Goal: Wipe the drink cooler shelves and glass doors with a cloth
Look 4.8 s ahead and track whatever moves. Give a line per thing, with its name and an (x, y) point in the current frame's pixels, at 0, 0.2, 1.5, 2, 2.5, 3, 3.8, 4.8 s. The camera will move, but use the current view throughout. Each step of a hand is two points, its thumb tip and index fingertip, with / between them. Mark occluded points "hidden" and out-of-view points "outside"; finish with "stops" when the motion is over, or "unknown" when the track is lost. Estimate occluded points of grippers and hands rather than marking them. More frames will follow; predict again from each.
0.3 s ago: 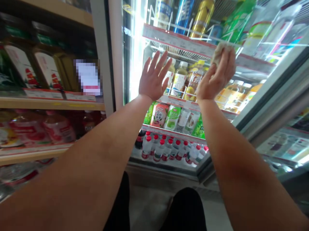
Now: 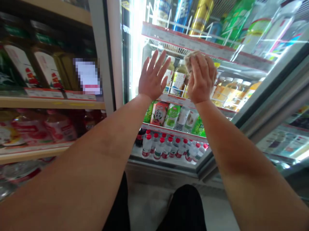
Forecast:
crumpled beige cloth: (195, 62) (193, 60) (219, 57) (217, 61) (213, 65) (219, 63) (218, 64) (216, 26)
right hand: (191, 76)/(187, 59) (193, 72)/(189, 54) (216, 69)/(221, 52) (213, 73)/(214, 57) (211, 77)/(212, 61) (215, 76)/(215, 60) (213, 77)/(216, 60) (213, 43)/(213, 24)

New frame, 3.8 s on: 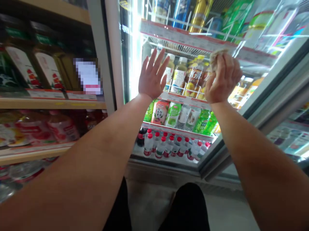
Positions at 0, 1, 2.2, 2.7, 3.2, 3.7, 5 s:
crumpled beige cloth: (219, 59) (216, 20) (211, 38) (197, 50) (195, 55) (199, 52) (201, 56)
right hand: (213, 73)/(216, 55) (213, 37)/(213, 18) (206, 53)/(207, 32) (196, 64)/(193, 45) (194, 67)/(192, 50) (197, 67)/(194, 49) (194, 72)/(194, 51)

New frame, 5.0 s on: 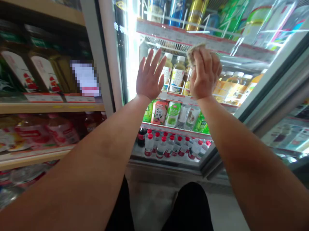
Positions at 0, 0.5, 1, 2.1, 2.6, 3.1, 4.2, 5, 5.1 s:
crumpled beige cloth: (198, 55) (192, 61) (188, 77) (211, 62) (262, 47) (250, 64) (246, 77) (239, 69) (236, 74)
right hand: (193, 71)/(191, 49) (190, 73)/(187, 57) (185, 85)/(177, 76) (206, 76)/(204, 61) (253, 58)/(264, 40) (243, 76)/(253, 59) (238, 87)/(237, 76) (235, 81)/(229, 71) (236, 83)/(230, 73)

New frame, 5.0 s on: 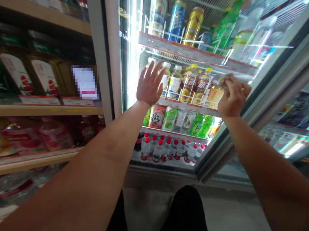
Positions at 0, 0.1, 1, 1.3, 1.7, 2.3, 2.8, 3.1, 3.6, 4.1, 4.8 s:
crumpled beige cloth: (228, 81) (226, 85) (233, 96) (234, 99) (230, 99) (218, 89) (212, 71) (196, 73) (184, 65) (169, 67) (168, 75)
right hand: (225, 91)/(220, 82) (226, 93)/(221, 84) (233, 100)/(227, 93) (235, 105)/(232, 96) (232, 104)/(230, 95) (215, 97)/(211, 87) (209, 83)/(204, 71) (196, 82)/(189, 72) (185, 75)/(178, 67) (170, 76)/(162, 62) (205, 100)/(210, 86)

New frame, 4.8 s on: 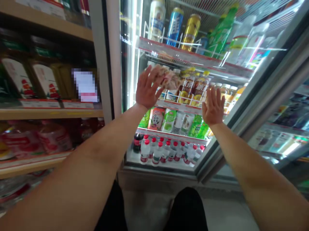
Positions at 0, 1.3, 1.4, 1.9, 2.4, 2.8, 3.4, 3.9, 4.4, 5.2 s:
crumpled beige cloth: (167, 79) (165, 83) (166, 84) (164, 72) (164, 66) (166, 69) (171, 73) (175, 91) (178, 81) (179, 86)
left hand: (164, 90)/(164, 78) (162, 89)/(171, 80) (161, 89)/(170, 83) (160, 81)/(167, 74) (162, 79)/(170, 73) (164, 79)/(171, 73) (167, 82)/(176, 77) (169, 90)/(180, 90) (173, 86)/(183, 85) (174, 89)/(186, 89)

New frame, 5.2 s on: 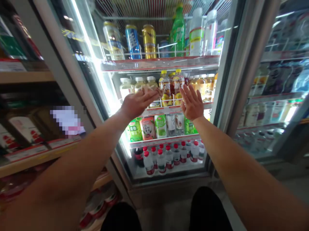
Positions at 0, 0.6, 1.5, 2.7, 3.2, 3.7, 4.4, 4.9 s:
crumpled beige cloth: (151, 93) (143, 79) (146, 90) (127, 79) (136, 92) (146, 95) (147, 100) (161, 86)
left hand: (148, 97)/(159, 93) (143, 92)/(153, 82) (144, 99)/(153, 91) (131, 90)/(132, 79) (138, 97)/(140, 89) (144, 101)/(149, 91) (131, 111)/(125, 96) (136, 115)/(128, 101)
right hand: (183, 101)/(179, 88) (182, 101)/(179, 88) (182, 101)/(180, 89) (183, 101)/(180, 87) (183, 101)/(179, 88) (183, 101)/(180, 87) (147, 111)/(143, 107) (161, 94)/(155, 92)

